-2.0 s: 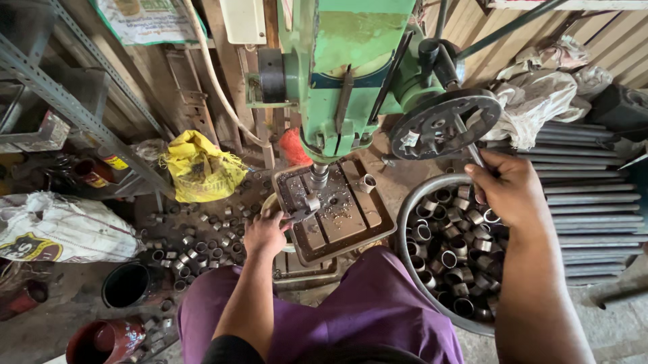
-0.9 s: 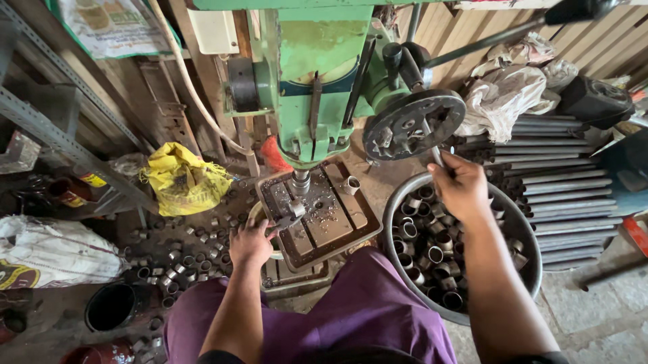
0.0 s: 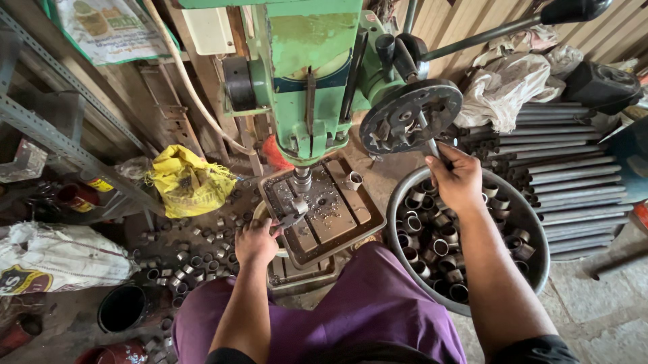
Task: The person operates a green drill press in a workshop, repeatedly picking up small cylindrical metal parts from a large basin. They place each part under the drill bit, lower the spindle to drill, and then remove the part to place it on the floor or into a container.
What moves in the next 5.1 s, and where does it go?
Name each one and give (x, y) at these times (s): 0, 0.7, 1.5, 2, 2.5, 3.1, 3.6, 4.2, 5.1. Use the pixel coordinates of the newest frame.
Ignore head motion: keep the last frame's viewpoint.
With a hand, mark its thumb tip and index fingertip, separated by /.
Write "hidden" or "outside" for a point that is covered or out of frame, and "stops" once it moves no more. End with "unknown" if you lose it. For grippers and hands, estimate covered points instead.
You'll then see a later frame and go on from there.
left hand: (281, 229)/(270, 227) (282, 230)/(273, 222) (264, 229)/(252, 212) (277, 230)/(270, 226) (277, 233)/(270, 228) (274, 234)/(269, 225) (276, 235)/(270, 227) (273, 238)/(269, 228) (293, 233)/(271, 229)
right hand: (428, 159)/(428, 143) (428, 156)/(430, 142) (427, 152)/(438, 141) (431, 135)/(419, 135) (416, 32)/(406, 5) (428, 155)/(442, 133) (444, 148)/(453, 147) (430, 151)/(434, 145) (471, 140)/(531, 88)

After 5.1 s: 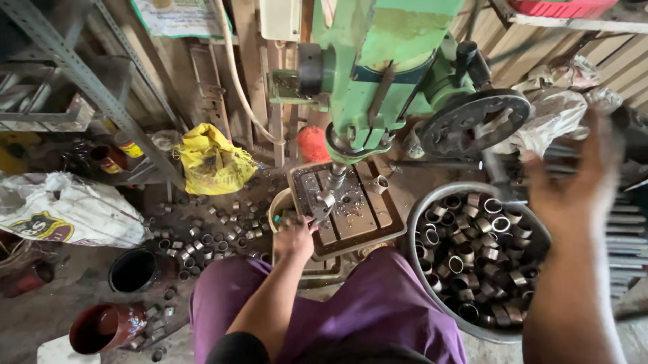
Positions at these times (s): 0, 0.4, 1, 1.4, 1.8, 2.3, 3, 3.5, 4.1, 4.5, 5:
red-handled pliers: (317, 216) (316, 218) (286, 222) (242, 233) (240, 225) (243, 192) (251, 186) (254, 188) (255, 187) (252, 189) (251, 183)
short metal sleeve: (327, 199) (325, 201) (303, 202) hidden hidden hidden hidden hidden hidden hidden hidden
red duster brush: (313, 145) (313, 145) (313, 145) (313, 145) (313, 145) (313, 145) (292, 141) (288, 141) (354, 208) (324, 147) (343, 213)
spoked drill feed handle with black knobs: (478, 69) (474, 68) (480, 63) (471, 49) stops
left hand: (315, 225)/(293, 218) (315, 227)/(294, 223) (281, 246)/(288, 235) (242, 248)/(236, 237) (248, 243)/(241, 230) (258, 211)/(254, 206) (262, 201)/(260, 198) (262, 201)/(262, 199) (262, 200)/(262, 198) (261, 204)/(260, 200) (262, 200)/(259, 195)
right hand: (524, 158)/(597, 114) (544, 160)/(601, 132) (525, 199)/(565, 185) (466, 205)/(492, 186) (380, 180)/(382, 172) (335, 149)/(330, 135) (321, 156)/(322, 140) (312, 143)/(314, 137) (373, 199)/(369, 191) (349, 165)/(345, 155) (366, 229)/(357, 215)

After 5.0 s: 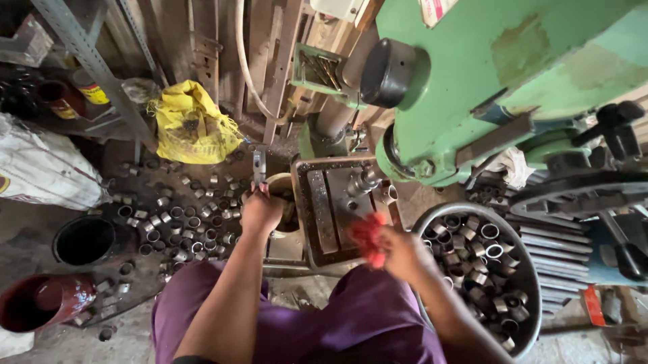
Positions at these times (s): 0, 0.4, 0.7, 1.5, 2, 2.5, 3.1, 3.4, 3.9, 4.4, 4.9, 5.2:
red-handled pliers: (259, 174) (244, 168) (235, 161) (228, 162) (228, 165) (232, 165) (239, 165) (246, 169) (202, 166) (311, 221) (365, 270) (390, 284)
short metal sleeve: hidden hidden hidden hidden hidden hidden hidden hidden hidden hidden (507, 321) (486, 276)
red duster brush: (370, 239) (329, 188) (304, 149) (292, 161) (413, 223) (366, 141) (326, 136) (330, 139) stops
left hand: (269, 196)/(265, 188) (262, 189)/(252, 181) (255, 185)/(246, 175) (251, 181)/(244, 174) (250, 187)/(243, 177) (252, 187)/(247, 182) (255, 181)/(251, 177) (259, 185)/(256, 178) (206, 193)/(201, 191) (299, 228)/(297, 226) (347, 280)/(349, 271) (367, 296)/(381, 284)
right hand: (380, 251)/(374, 236) (312, 205)/(307, 197) (313, 127)/(314, 136) (321, 181)/(324, 157) (432, 229)/(427, 222) (393, 161)/(395, 151) (345, 143)/(347, 137) (369, 151)/(372, 145) (410, 241)/(412, 230) (488, 314)/(495, 316) (508, 320)/(511, 313) (489, 278)/(488, 264)

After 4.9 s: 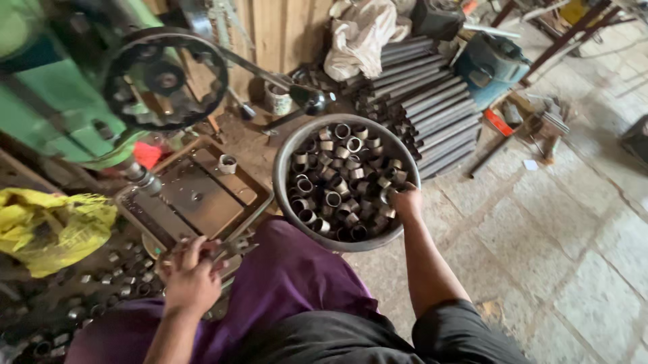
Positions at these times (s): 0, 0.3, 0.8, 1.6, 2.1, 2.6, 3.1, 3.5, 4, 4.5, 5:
red-handled pliers: (228, 250) (248, 247) (237, 246) (251, 213) (238, 234) (213, 251) (174, 242) (172, 237) stops
short metal sleeve: (391, 194) (345, 175) (271, 208) (269, 187) (257, 206) (232, 225) (183, 218) stops
spoked drill feed handle with black knobs: (194, 18) (194, 18) (194, 18) (194, 18) (194, 18) (194, 18) (194, 18) (255, 23) stops
left hand: (216, 270)/(211, 262) (233, 271)/(240, 252) (229, 265)/(227, 252) (243, 224)/(240, 215) (225, 262)/(215, 241) (199, 273)/(199, 257) (172, 253)/(160, 252) (168, 247)/(158, 245) stops
right hand: (390, 193)/(391, 185) (347, 175)/(340, 164) (277, 203)/(269, 206) (280, 188)/(278, 193) (268, 203)/(260, 194) (239, 229)/(236, 215) (270, 188)/(266, 183) (348, 80)/(333, 77) (286, 121)/(279, 101) (290, 111)/(287, 96) (289, 113)/(288, 98)

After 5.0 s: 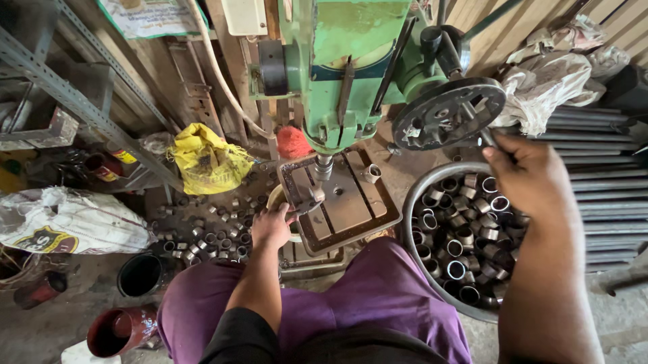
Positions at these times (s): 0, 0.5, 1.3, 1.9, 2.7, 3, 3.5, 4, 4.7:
right hand: (489, 154)/(492, 137) (485, 153)/(484, 142) (461, 155)/(470, 141) (459, 154)/(468, 141) (452, 151)/(462, 139) (440, 140)/(438, 145) (502, 9)/(454, 3) (483, 101)/(463, 72) (470, 148)/(476, 130)

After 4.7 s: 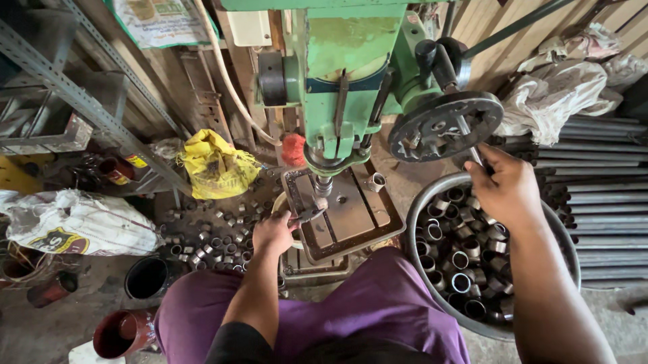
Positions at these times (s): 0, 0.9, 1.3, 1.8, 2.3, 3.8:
red-handled pliers: (306, 216) (308, 217) (300, 218) (255, 236) (294, 235) (370, 251)
short metal sleeve: (321, 203) (324, 202) (317, 202) (268, 212) hidden hidden
short metal sleeve: hidden hidden hidden hidden (459, 242) (401, 233)
left hand: (297, 224)/(291, 219) (300, 228)/(292, 219) (288, 230)/(284, 215) (245, 253)/(241, 251) (278, 255)/(285, 246) (347, 281)/(345, 272)
right hand: (468, 164)/(474, 146) (510, 169)/(596, 134) (527, 211)/(573, 184) (459, 283)/(450, 259) (471, 234)/(455, 230) (378, 259)/(373, 236)

